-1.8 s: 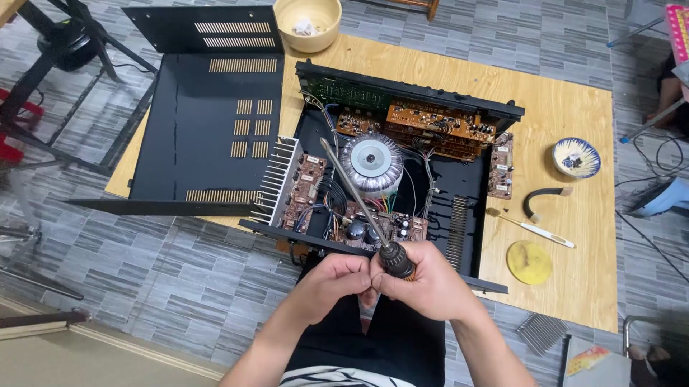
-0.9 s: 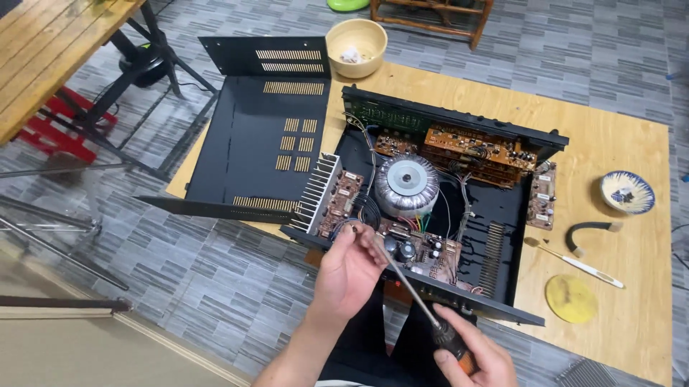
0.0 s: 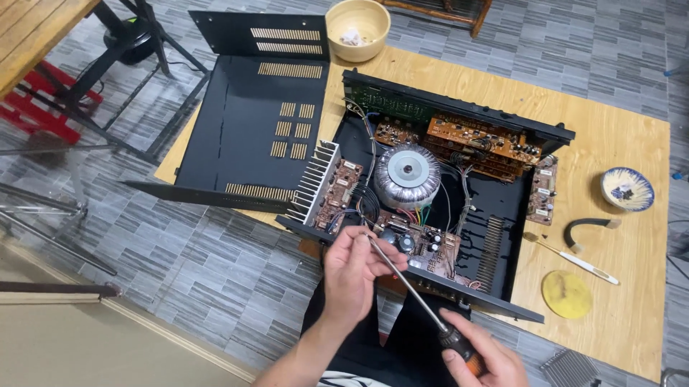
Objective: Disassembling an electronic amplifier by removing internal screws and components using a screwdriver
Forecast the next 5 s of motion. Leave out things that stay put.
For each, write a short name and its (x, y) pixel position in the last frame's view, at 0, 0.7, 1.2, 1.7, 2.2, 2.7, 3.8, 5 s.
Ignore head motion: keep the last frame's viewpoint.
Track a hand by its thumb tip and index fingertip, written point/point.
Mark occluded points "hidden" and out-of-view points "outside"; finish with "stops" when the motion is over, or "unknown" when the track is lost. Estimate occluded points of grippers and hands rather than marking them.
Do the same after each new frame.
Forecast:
orange and black screwdriver: (451, 339) (428, 295) (482, 280) (422, 211) (415, 211) (411, 214) (395, 208) (423, 208)
small metal screw: (368, 238) hidden hidden hidden hidden hidden hidden (323, 198)
left hand: (365, 237)/(376, 238) (406, 278)/(414, 277) (366, 235)/(377, 237) (344, 275)/(354, 264) (311, 261)/(321, 256) (321, 252)/(321, 237) (353, 252)/(340, 221) (355, 240)/(366, 237)
right hand: (447, 353)/(445, 312) (434, 314)/(418, 268) (404, 263)/(383, 238) (351, 207)/(327, 200) (344, 207)/(323, 203) (344, 209)/(322, 199) (337, 202)/(322, 199) (331, 201)/(337, 203)

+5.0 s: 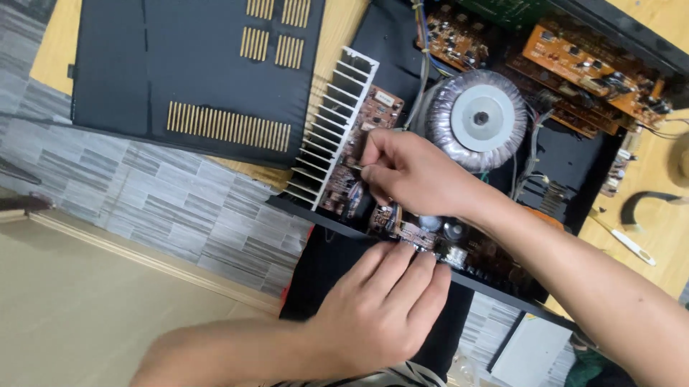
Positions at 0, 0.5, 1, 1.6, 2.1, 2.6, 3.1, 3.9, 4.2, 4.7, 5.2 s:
orange and black screwdriver: (530, 216) hidden hidden (511, 217) (510, 221) (498, 230) (499, 229) (499, 233) (501, 230) (497, 233) (496, 234)
left hand: (433, 290)/(441, 270) (487, 248)/(485, 242) (484, 220)/(481, 221) (499, 214)/(481, 205) (492, 228)/(489, 212) (469, 240)/(482, 218) (473, 242)/(482, 215) (486, 242)/(482, 217) (485, 237)/(483, 217) (485, 237)/(481, 220) (482, 243)/(483, 222)
right hand: (360, 169)/(374, 178) (373, 178)/(370, 178) (372, 176)/(373, 168) (550, 229)/(540, 216) (534, 242)/(536, 224) (523, 250)/(523, 240) (540, 229)/(512, 242) (538, 218)/(531, 259) (529, 248)/(527, 229) (539, 214)/(528, 250) (541, 215)/(512, 258)

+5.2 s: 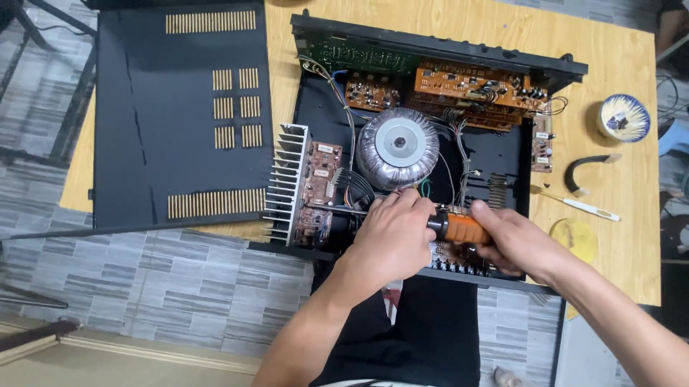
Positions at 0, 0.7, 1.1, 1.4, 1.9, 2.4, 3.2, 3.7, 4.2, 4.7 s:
left hand: (430, 234)/(429, 218) (433, 241)/(432, 223) (431, 237)/(433, 217) (432, 236)/(433, 219) (429, 233)/(432, 214) (430, 224)/(430, 213) (431, 232)/(434, 216) (437, 216)/(435, 223) (434, 231)/(438, 215) (431, 235)/(431, 219)
right hand: (473, 200)/(469, 243) (470, 207)/(477, 245) (474, 201)/(470, 253) (476, 202)/(469, 243) (479, 230)/(463, 209) (479, 215)/(475, 235) (476, 198)/(476, 245) (474, 249)/(475, 211) (470, 223)/(462, 222) (475, 201)/(452, 240)

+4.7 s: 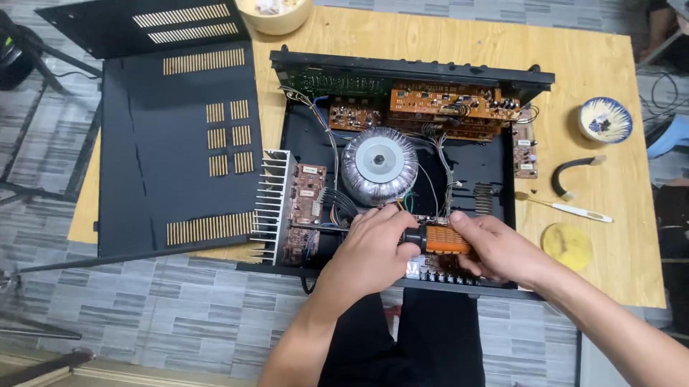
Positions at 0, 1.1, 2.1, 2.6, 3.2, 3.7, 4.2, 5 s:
orange and black screwdriver: (420, 238) (428, 232) (426, 235) (401, 250) (429, 251) (438, 222) (431, 322) (449, 103)
left hand: (412, 248)/(412, 232) (413, 215)/(404, 219) (403, 220)/(397, 225) (397, 235)/(396, 241) (429, 244)/(416, 241) (453, 249)/(442, 209) (481, 327)/(493, 313) (461, 106)/(482, 96)
right hand: (454, 212)/(437, 251) (446, 221)/(456, 250) (465, 263)/(451, 221) (561, 172)/(557, 170) (631, 123)/(638, 126) (624, 182)/(622, 187) (474, 295)/(468, 298) (519, 75)/(488, 121)

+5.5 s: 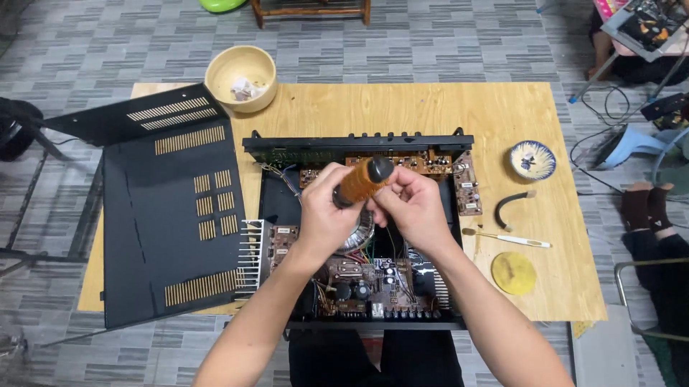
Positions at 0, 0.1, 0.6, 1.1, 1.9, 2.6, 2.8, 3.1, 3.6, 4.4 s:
orange and black screwdriver: (347, 193) (348, 196) (347, 200) (349, 203) (578, 165) (413, 287) (413, 284) (411, 295) (420, 250) (465, 280)
left hand: (364, 190)/(366, 182) (364, 190)/(368, 182) (365, 194)/(369, 187) (369, 198)/(370, 187) (341, 173)/(347, 173) (388, 269)/(392, 281) (397, 284)/(392, 281) (378, 295)/(377, 293) (328, 275)/(330, 272) (334, 284)/(337, 279)
right hand: (372, 186)/(372, 192) (371, 187)/(374, 190) (378, 187)/(373, 192) (381, 186)/(372, 186) (621, 167)/(596, 146) (393, 289)/(388, 277) (394, 293)/(396, 288) (405, 302)/(397, 293) (408, 232)/(408, 236) (491, 267)/(469, 269)

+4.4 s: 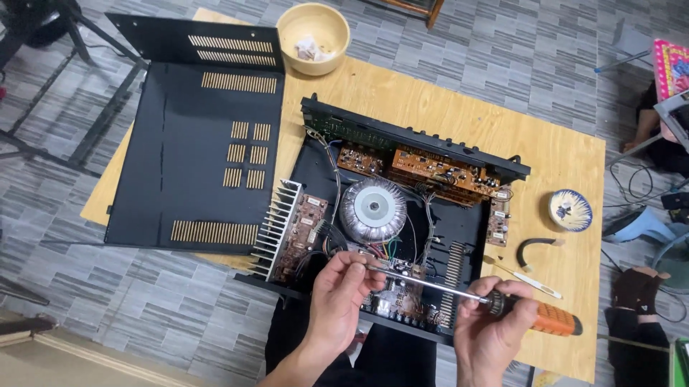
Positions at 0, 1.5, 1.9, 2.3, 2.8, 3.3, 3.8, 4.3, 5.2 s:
orange and black screwdriver: (497, 303) (442, 292) (416, 278) (416, 273) (400, 277) (393, 275) (389, 272) (384, 280) (396, 291)
small metal screw: (366, 267) (343, 281) (311, 271) (307, 275) (302, 276) (303, 275) (300, 274) (298, 275) hidden
left hand: (362, 267)/(367, 264) (368, 336)/(368, 303) (357, 332)/(357, 306) (353, 332)/(358, 308) (353, 331)/(357, 308) (352, 332)/(356, 308) (355, 336)/(357, 311) (361, 335)/(361, 308) (384, 296)/(388, 275)
right hand: (531, 298)/(503, 294) (451, 307)/(439, 279) (424, 292)/(411, 270) (426, 285)/(415, 267) (410, 287)/(398, 271) (401, 286)/(389, 268) (399, 282)/(387, 267) (394, 287)/(383, 278) (392, 278)/(395, 286)

